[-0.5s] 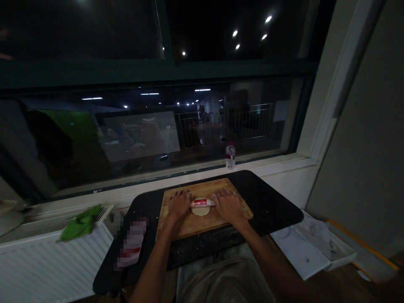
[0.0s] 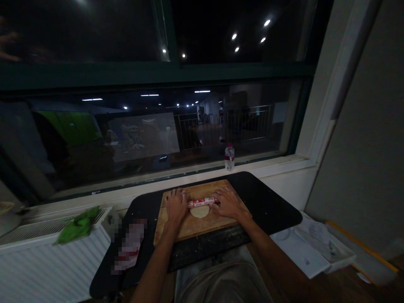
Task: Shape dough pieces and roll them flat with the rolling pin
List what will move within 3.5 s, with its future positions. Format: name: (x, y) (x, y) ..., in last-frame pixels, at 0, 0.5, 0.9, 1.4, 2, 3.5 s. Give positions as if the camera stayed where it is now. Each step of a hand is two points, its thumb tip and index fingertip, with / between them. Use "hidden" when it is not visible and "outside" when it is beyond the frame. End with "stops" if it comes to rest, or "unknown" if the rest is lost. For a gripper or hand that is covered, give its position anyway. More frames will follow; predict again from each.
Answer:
wooden rolling pin with red and white label: (200, 202) (204, 184) (203, 185) (202, 186) (198, 199) (201, 206)
left hand: (182, 192)/(183, 191) (204, 207)/(200, 196) (204, 214)/(199, 193) (203, 216)/(201, 197) (180, 193)/(182, 191) (185, 206)/(188, 198)
right hand: (210, 203)/(209, 197) (215, 191)/(215, 186) (214, 192)/(214, 187) (213, 193)/(213, 187) (211, 197)/(210, 196) (213, 196)/(214, 197)

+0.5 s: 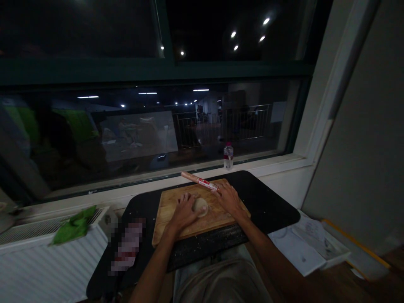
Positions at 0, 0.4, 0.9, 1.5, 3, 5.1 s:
wooden rolling pin with red and white label: (203, 183) (202, 183) (201, 185) (197, 198) (200, 205) (199, 202)
left hand: (203, 206)/(199, 195) (203, 212)/(198, 192) (202, 215)/(200, 196) (179, 192)/(181, 190) (183, 204)/(186, 197) unknown
right hand: (214, 190)/(214, 184) (213, 190)/(213, 186) (212, 191)/(212, 186) (210, 195)/(208, 194) (212, 194)/(213, 196) (210, 190)/(209, 185)

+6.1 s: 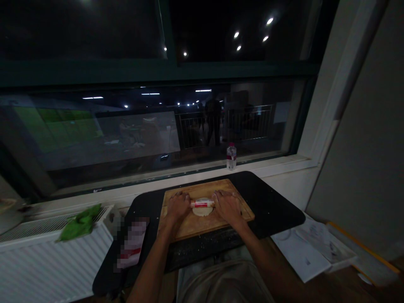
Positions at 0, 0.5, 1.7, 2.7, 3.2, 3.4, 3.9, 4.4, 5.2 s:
right hand: (214, 194)/(215, 193) (215, 197)/(214, 188) (210, 183)/(209, 179) (216, 192)/(217, 193) (218, 198)/(218, 195) (218, 201)/(218, 196) (214, 187)/(213, 187) (215, 191)/(216, 191) (219, 202)/(217, 197)

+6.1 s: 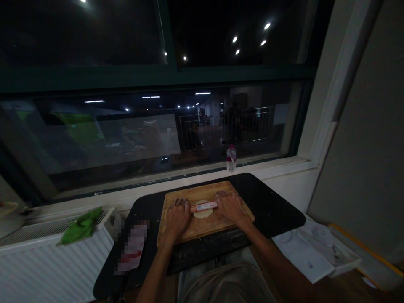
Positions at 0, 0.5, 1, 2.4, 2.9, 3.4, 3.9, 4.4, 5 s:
wooden rolling pin with red and white label: (205, 205) (202, 203) (205, 207) (204, 206) (203, 203) (205, 210) (205, 210) (205, 211) (206, 214)

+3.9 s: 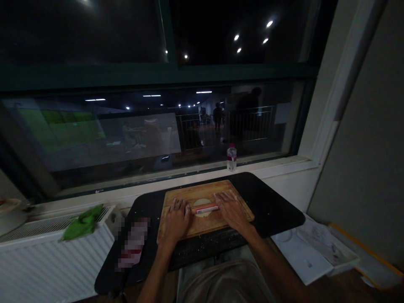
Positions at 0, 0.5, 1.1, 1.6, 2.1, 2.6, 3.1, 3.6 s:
wooden rolling pin with red and white label: (205, 209) (205, 209) (205, 213) (207, 217) (203, 212) (202, 203) (201, 204) (202, 209)
left hand: (189, 209)/(189, 204) (188, 208)/(188, 204) (188, 213)/(188, 208) (187, 218)/(187, 210) (187, 208)/(186, 200) (188, 200)/(188, 192) unknown
right hand: (218, 200)/(213, 195) (217, 202)/(213, 197) (220, 210)/(215, 201) (222, 216)/(217, 206) (215, 201)/(213, 195) unknown

